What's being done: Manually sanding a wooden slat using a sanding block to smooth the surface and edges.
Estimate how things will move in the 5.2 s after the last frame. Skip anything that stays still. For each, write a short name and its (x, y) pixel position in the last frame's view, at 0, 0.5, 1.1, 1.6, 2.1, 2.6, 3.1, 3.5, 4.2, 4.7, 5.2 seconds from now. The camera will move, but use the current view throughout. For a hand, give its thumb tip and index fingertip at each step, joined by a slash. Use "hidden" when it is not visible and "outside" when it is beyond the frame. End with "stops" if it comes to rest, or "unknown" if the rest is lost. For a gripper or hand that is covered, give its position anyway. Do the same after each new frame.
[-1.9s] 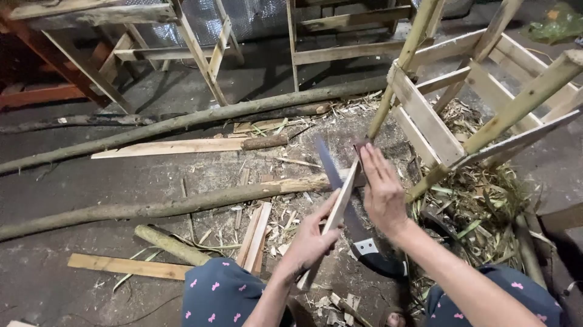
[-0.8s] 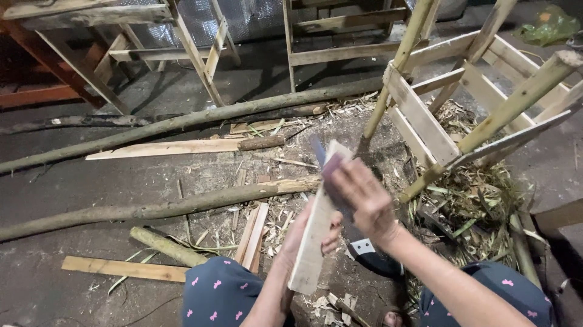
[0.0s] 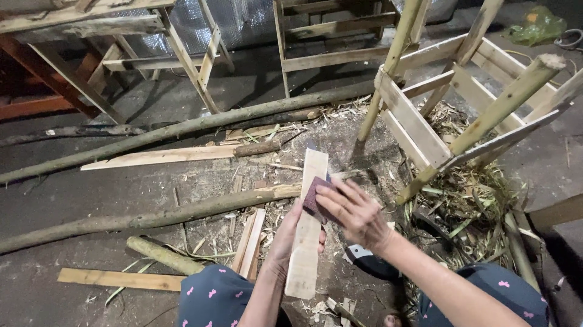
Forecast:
short pale wooden slat: (308, 225) (314, 229) (303, 221) (311, 234) (306, 232) (304, 230) (316, 240) (309, 239) (310, 238) (313, 233) (302, 223)
maroon sanding block: (318, 198) (344, 157) (316, 199) (328, 172) (313, 201) (308, 210) (334, 176) (328, 175) (330, 172) (328, 179) (300, 235)
left hand: (299, 201)/(318, 200) (304, 204)/(328, 210) (295, 198)/(317, 193) (313, 209)/(324, 201) (304, 198)/(313, 186) (303, 193)/(320, 207) (319, 208)/(327, 198) (315, 202)/(335, 212) (310, 203)/(326, 229) (314, 202)/(324, 215) (310, 204)/(321, 214)
right hand: (332, 205)/(318, 195) (352, 169)/(347, 153) (317, 203)/(316, 196) (339, 184)/(329, 171) (306, 206)/(300, 200) (310, 215)/(307, 206) (333, 196)/(327, 181) (333, 187)/(329, 174) (338, 188)/(331, 173) (329, 199)/(320, 188) (301, 239)/(297, 240)

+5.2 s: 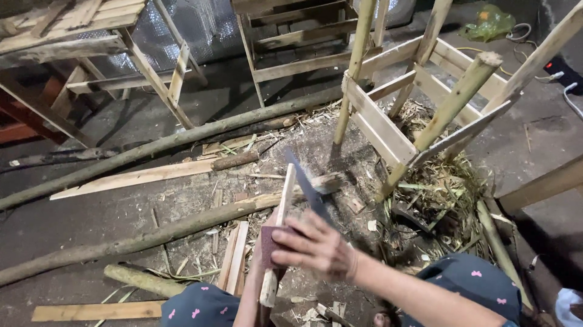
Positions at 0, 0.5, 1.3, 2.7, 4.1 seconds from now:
short pale wooden slat: (279, 233) (290, 242) (287, 239) stops
maroon sanding block: (274, 246) (294, 196) (294, 189) (296, 192) (289, 210)
left hand: (285, 213)/(296, 222) (290, 214)/(297, 221) (284, 213)/(295, 205) (285, 211)/(295, 212) (279, 209)/(297, 200)
right hand: (277, 249)/(270, 251) (304, 202)/(292, 195) (300, 207)/(288, 199) (301, 210)/(289, 198) (292, 220)/(282, 217)

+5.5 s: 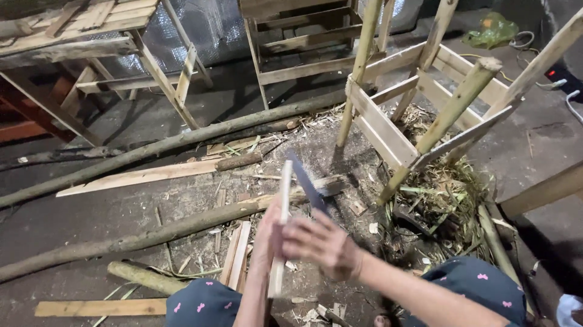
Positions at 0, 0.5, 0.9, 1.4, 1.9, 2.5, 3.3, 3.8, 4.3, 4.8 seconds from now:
short pale wooden slat: (281, 229) (286, 233) (293, 237) (278, 224) (293, 237) (287, 233) (288, 231) (282, 231) (288, 227) (284, 230)
maroon sanding block: (280, 239) (291, 228) (291, 214) (280, 241) (297, 206) (290, 222) (301, 213) (280, 238) (284, 248) (280, 240)
left hand: (280, 205)/(287, 189) (282, 209)/(282, 197) (290, 212)/(292, 195) (275, 205)/(285, 198) (289, 209)/(298, 205) (284, 207)/(298, 198) (285, 209)/(284, 195) (281, 204)/(290, 197) (282, 211)/(282, 200) (281, 205)/(290, 193)
right hand: (293, 241)/(282, 234) (297, 240)/(286, 234) (302, 231)/(287, 222) (285, 244)/(277, 239) (300, 214)/(291, 209) (300, 227)/(290, 220) (309, 222)/(300, 212) (289, 240)/(282, 232) (299, 242)/(284, 240) (292, 246)/(283, 240)

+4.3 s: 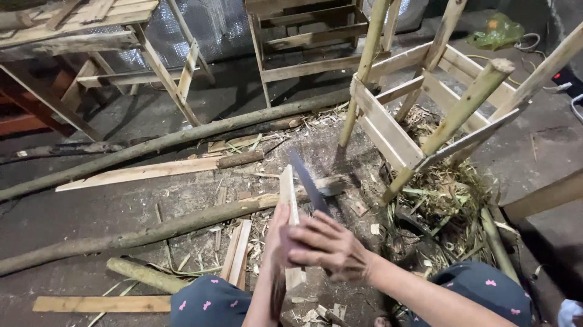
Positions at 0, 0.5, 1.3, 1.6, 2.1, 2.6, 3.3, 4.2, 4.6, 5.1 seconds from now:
short pale wooden slat: (291, 225) (288, 228) (295, 233) (294, 229) (307, 238) (306, 240) (315, 243) (293, 239) (306, 243) (312, 248)
maroon sanding block: (289, 246) (284, 238) (295, 221) (294, 240) (326, 183) (311, 201) hidden (301, 207) (321, 183) (346, 160)
left hand: (286, 209)/(286, 198) (286, 203)/(295, 191) (295, 211)/(295, 194) (292, 210)/(295, 192) (297, 209)/(304, 191) (300, 214)/(307, 193) (308, 216)/(317, 198) (286, 209)/(305, 212) (298, 212)/(304, 202) (314, 221)/(313, 199)
right hand: (304, 241)/(289, 238) (296, 245)/(288, 238) (302, 229)/(295, 224) (301, 246)/(290, 235) (336, 196)/(326, 184) (315, 204)/(309, 195) (361, 173)/(354, 152) (312, 221)/(301, 211) (329, 197)/(321, 182) (349, 174)/(343, 155)

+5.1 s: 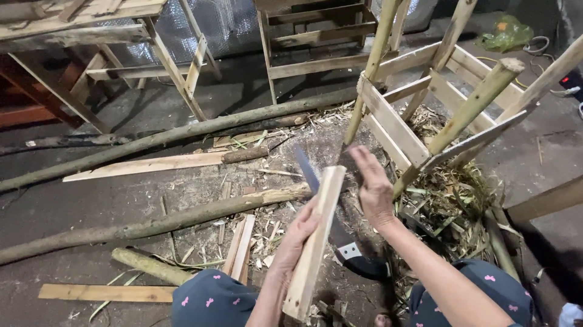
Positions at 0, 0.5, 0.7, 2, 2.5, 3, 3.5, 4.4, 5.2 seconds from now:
short pale wooden slat: (316, 241) (315, 242) (309, 235) (321, 235) (313, 231) (306, 227) (303, 223) (312, 234) (303, 227)
maroon sanding block: (352, 155) (325, 179) (327, 176) (339, 163) (325, 184) (314, 202) (310, 213) (328, 174) (319, 187)
left hand: (319, 213)/(318, 193) (317, 215)/(316, 197) (306, 209)/(307, 189) (321, 222)/(317, 204) (321, 232)/(311, 188) (295, 205)/(303, 186) (292, 204)/(296, 190) (305, 213)/(311, 199) (297, 208)/(305, 193)
right hand: (355, 169)/(349, 150) (324, 192)/(320, 175) (356, 180)/(353, 154) (346, 169)/(345, 152) (329, 188)/(327, 176) (326, 198)/(320, 190) (319, 218)/(308, 203) (331, 185)/(324, 174) (337, 192)/(317, 183)

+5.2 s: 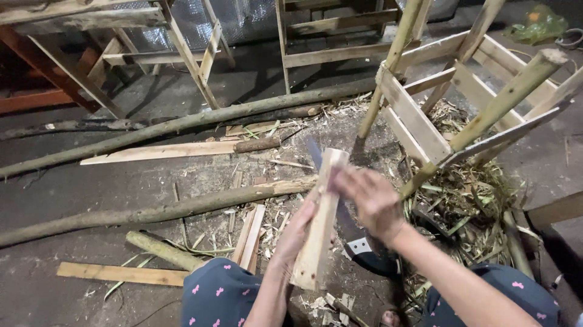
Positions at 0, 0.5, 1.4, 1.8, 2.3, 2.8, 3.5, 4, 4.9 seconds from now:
short pale wooden slat: (320, 219) (322, 219) (318, 220) (328, 229) (325, 223) (323, 220) (325, 225) (332, 228) (332, 228)
maroon sanding block: (337, 179) (326, 197) (333, 197) (351, 166) (351, 171) (330, 192) (336, 185) (348, 169) (345, 170)
left hand: (314, 200)/(322, 184) (314, 202)/(333, 201) (317, 203)/(323, 195) (330, 208)/(334, 191) (322, 200)/(330, 185) (323, 206)/(326, 181) (326, 211)/(326, 182) (332, 210)/(335, 187) (330, 212)/(336, 184)
right hand: (355, 185)/(335, 175) (336, 197)/(329, 188) (353, 200)/(337, 192) (362, 181)/(349, 167) (366, 178)/(353, 166) (345, 195)/(334, 183) (351, 187)/(340, 175) (365, 180)/(347, 165) (357, 182)/(345, 165)

